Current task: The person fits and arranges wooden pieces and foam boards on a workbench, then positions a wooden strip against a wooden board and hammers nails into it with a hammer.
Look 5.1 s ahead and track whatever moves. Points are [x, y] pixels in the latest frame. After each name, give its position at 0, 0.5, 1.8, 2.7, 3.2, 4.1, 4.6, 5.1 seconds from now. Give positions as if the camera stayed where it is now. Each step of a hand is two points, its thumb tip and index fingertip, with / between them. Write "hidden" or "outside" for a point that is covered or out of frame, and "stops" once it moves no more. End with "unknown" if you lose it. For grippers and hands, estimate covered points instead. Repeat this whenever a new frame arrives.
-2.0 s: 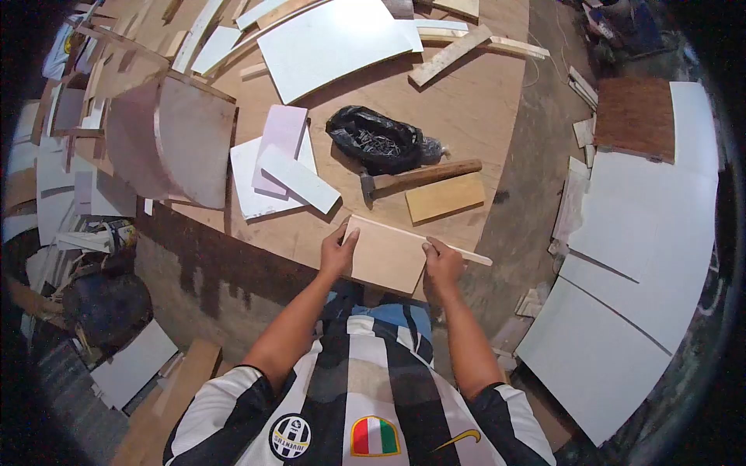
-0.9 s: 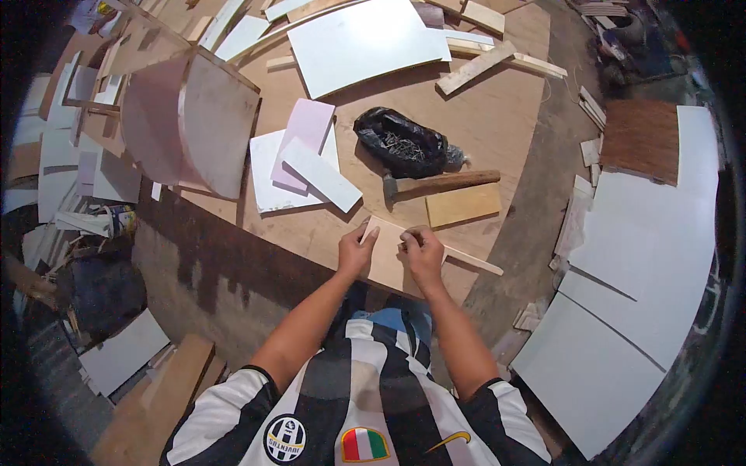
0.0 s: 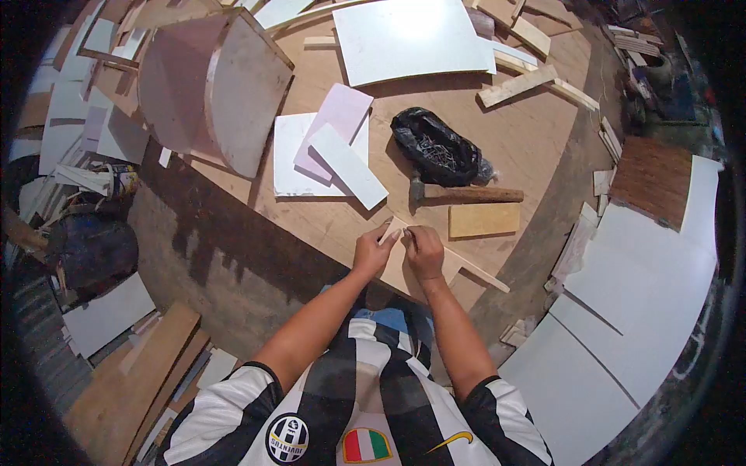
hammer with wooden handle: [464, 195] [464, 195] [464, 195] [464, 195] [464, 193] [440, 221] stops
right hand: [406, 236]/[410, 231] [403, 234]/[406, 230] [399, 237]/[400, 232] [400, 236]/[405, 224] [467, 198]/[476, 184] [425, 251]/[439, 241] [422, 253]/[437, 246] [433, 244]/[445, 226]

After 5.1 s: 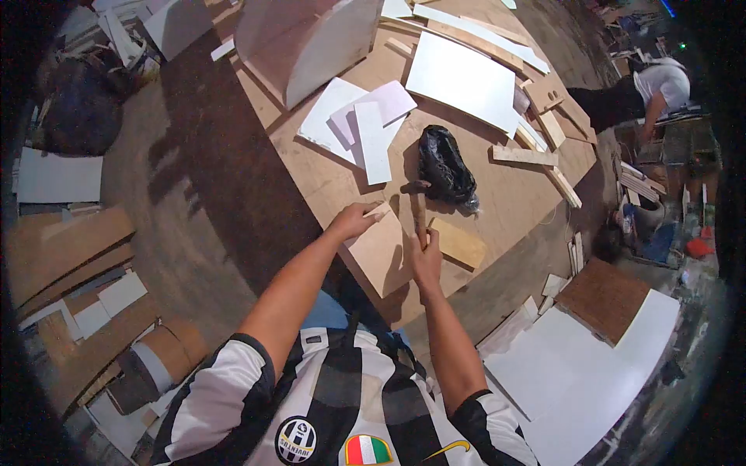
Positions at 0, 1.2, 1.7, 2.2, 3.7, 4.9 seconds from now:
thin wooden strip with a white face: [411, 248] [416, 250] [418, 252] [418, 252] [420, 262] [420, 262]
hammer with wooden handle: [421, 225] [412, 239] [417, 237] [417, 238] [405, 243] [409, 244]
right hand: [413, 236]/[426, 228] [413, 261]/[424, 237] [417, 261]/[428, 239] [415, 262]/[429, 239] [403, 264]/[417, 244] [405, 264]/[419, 243]

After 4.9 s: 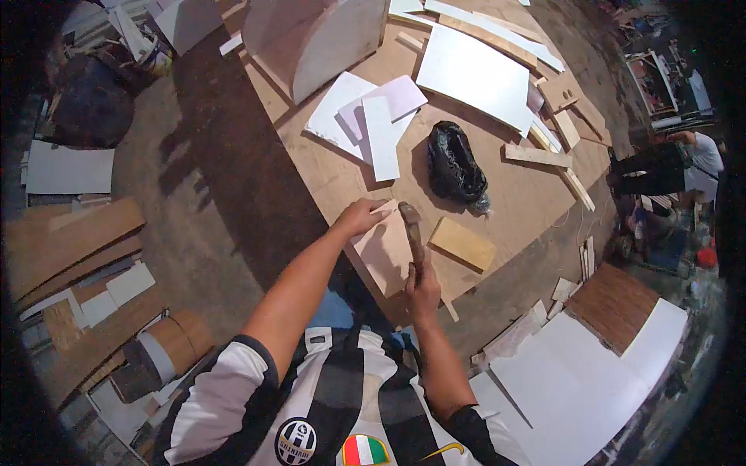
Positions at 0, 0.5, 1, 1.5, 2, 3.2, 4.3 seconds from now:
small rectangular plywood board: [386, 249] [384, 251] [383, 250] [390, 249] [399, 267] [326, 273] [300, 294]
thin wooden strip with a white face: [427, 262] [426, 262] [426, 262] [426, 260] [428, 263] [354, 304] [328, 333]
hammer with wooden handle: [415, 243] [412, 239] [413, 241] [465, 254] stops
left hand: [388, 213]/[386, 202] [386, 214]/[389, 202] [387, 213]/[388, 202] [384, 215]/[385, 203] [385, 235]/[387, 221] [327, 205]/[326, 187] [283, 189]/[322, 203]
right hand: [411, 264]/[426, 243] [409, 259]/[424, 236] [411, 263]/[426, 240] [459, 259]/[473, 244] [423, 269]/[423, 263] [351, 331]/[364, 309] [325, 350]/[347, 326]

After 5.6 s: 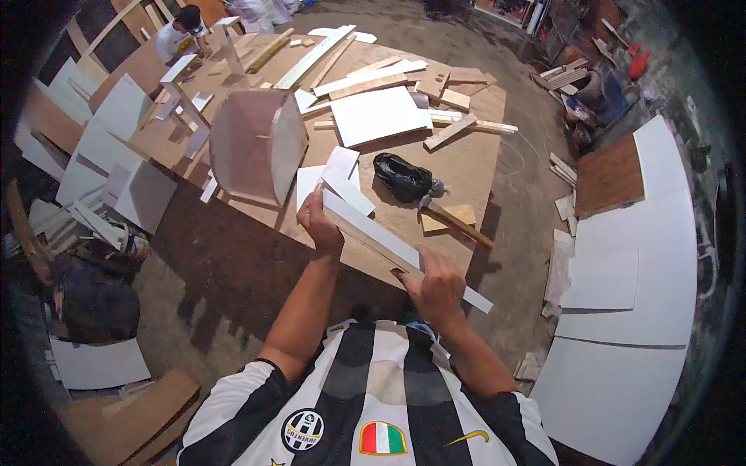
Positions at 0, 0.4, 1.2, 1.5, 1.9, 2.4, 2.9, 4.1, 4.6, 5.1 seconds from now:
small rectangular plywood board: [368, 240] [371, 234] [380, 240] [387, 240] [397, 245] [398, 243] [401, 233] stops
thin wooden strip with a white face: [410, 255] [411, 250] [415, 254] [421, 257] [430, 251] [429, 247] [431, 244] [422, 231] stops
wooden strip with white and lilac faces: [443, 114] [443, 114] [443, 114] [443, 114] [443, 114] [443, 114] [443, 114] [441, 112] [439, 115] [471, 114]
left hand: [313, 190]/[330, 190] [326, 183]/[336, 182] [366, 239]/[355, 232] [389, 247]/[378, 241] [404, 253]/[393, 253] [407, 250]/[394, 252] [410, 239]/[384, 236] [466, 133]/[453, 116] [468, 130]/[444, 121] [447, 116]/[432, 116]
right hand: [399, 274]/[422, 248] [402, 266]/[421, 249] [415, 257]/[412, 265] [417, 255]/[418, 263] [428, 250]/[428, 250] [432, 248]/[432, 244] [432, 232]/[431, 224] [454, 112]/[455, 103] [453, 112]/[454, 112] [500, 113]/[504, 113]

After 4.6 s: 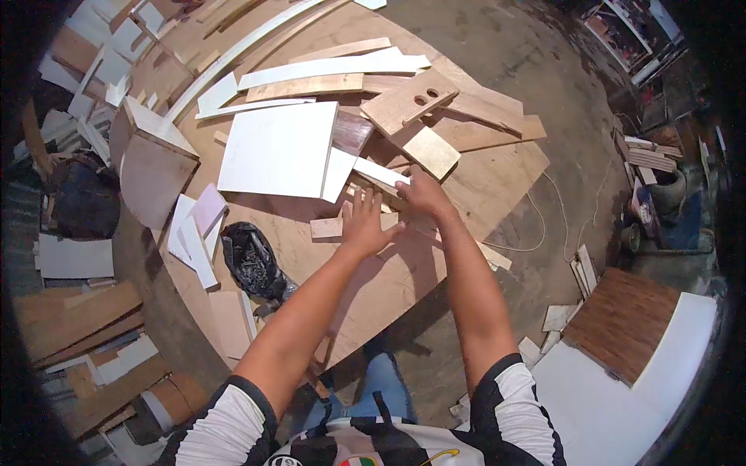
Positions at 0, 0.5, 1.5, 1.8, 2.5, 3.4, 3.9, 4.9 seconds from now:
small rectangular plywood board: [231, 324] [231, 324] [231, 324] [232, 327] [245, 320] stops
thin wooden strip with a white face: [254, 333] [254, 333] [254, 333] [263, 356] [274, 350] stops
wooden strip with white and lilac faces: [379, 174] [429, 199] [253, 321] [210, 351] [227, 342] stops
left hand: [404, 229]/[375, 191] [373, 189]/[352, 178] [246, 329]/[244, 317] [201, 350]/[203, 341] [220, 339]/[221, 334] [212, 331]/[208, 321] [220, 326]/[205, 312] [214, 334]/[209, 324]
right hand: [395, 184]/[408, 177] [476, 233]/[493, 229] [273, 384]/[281, 373] [242, 372]/[256, 363] [259, 345]/[265, 339] [259, 349]/[264, 345] [262, 349]/[267, 345] [259, 343]/[264, 339]

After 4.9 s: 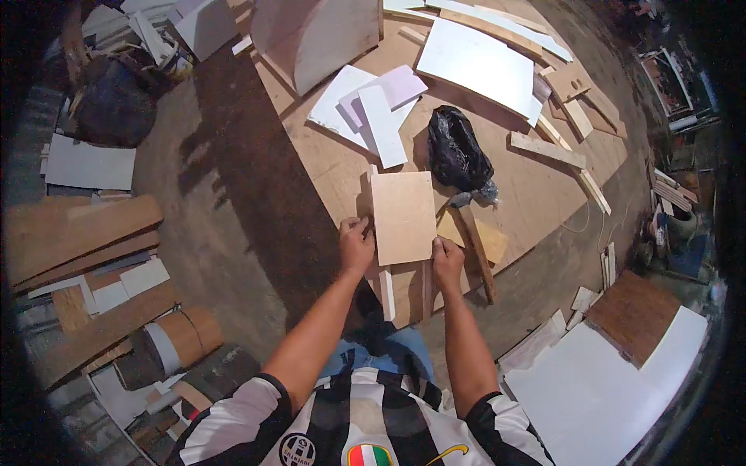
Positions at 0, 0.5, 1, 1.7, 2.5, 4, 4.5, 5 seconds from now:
small rectangular plywood board: [404, 218] [403, 218] [400, 215] [394, 217] [404, 221] [422, 217] [425, 219] [437, 217]
thin wooden strip with a white face: [430, 256] [428, 256] [425, 256] [420, 257] [418, 260] [443, 245] [447, 242] [453, 238]
hammer with wooden handle: [477, 246] [477, 246] [477, 246] [477, 246] [477, 246] [477, 246] [488, 235] [495, 229]
yellow wooden block: [472, 235] [472, 235] [472, 235] [472, 235] [472, 235] [472, 235] [483, 225] [493, 217]
left hand: [369, 228]/[364, 215] [374, 249]/[366, 230] [386, 281]/[371, 265] [382, 279]/[369, 266] [417, 209]/[415, 173] [421, 210]/[419, 171] [420, 209]/[416, 171] [422, 209]/[418, 166]
right hand: [436, 240]/[436, 238] [436, 239]/[435, 236] [431, 240]/[433, 238] [425, 240]/[426, 240] [413, 263]/[428, 249] [435, 259]/[444, 249] [463, 247]/[470, 236] [442, 262]/[451, 251]

